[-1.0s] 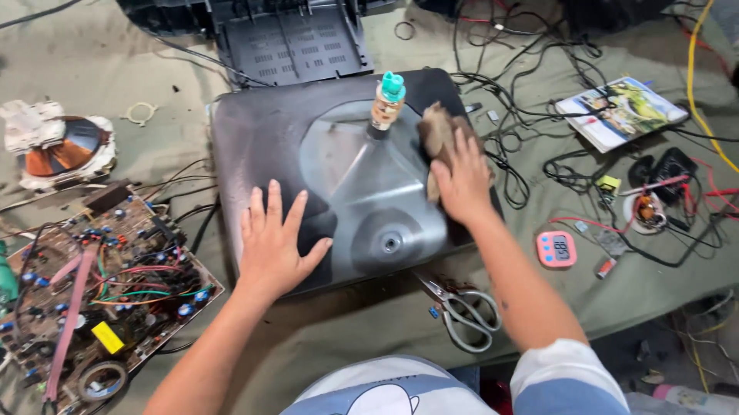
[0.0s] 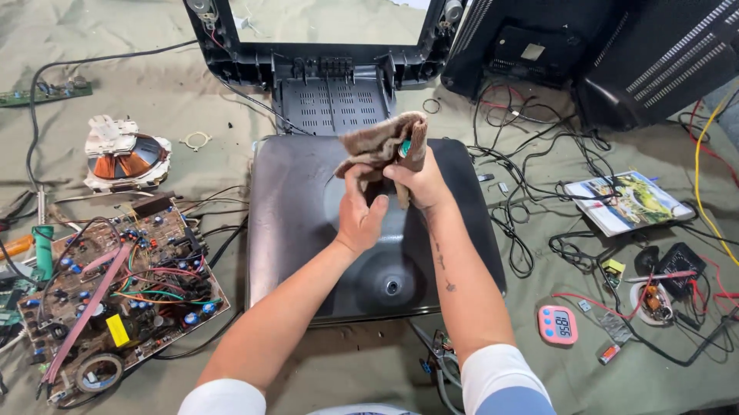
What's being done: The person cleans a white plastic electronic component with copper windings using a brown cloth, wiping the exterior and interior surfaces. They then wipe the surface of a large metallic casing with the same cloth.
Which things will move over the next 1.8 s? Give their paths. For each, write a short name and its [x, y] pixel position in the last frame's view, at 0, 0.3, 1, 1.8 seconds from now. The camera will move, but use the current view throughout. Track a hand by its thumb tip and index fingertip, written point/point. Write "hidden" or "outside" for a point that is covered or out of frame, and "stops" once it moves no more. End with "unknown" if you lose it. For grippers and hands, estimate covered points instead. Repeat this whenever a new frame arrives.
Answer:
brown cloth: [385, 144] [399, 145] [464, 299] [470, 285]
left hand: [387, 195]/[368, 162] [363, 179]/[363, 161] [366, 321]/[361, 269] [290, 317]/[253, 275]
right hand: [384, 173]/[390, 160] [382, 165]/[424, 146] [443, 325]/[466, 301] [440, 311]/[478, 290]

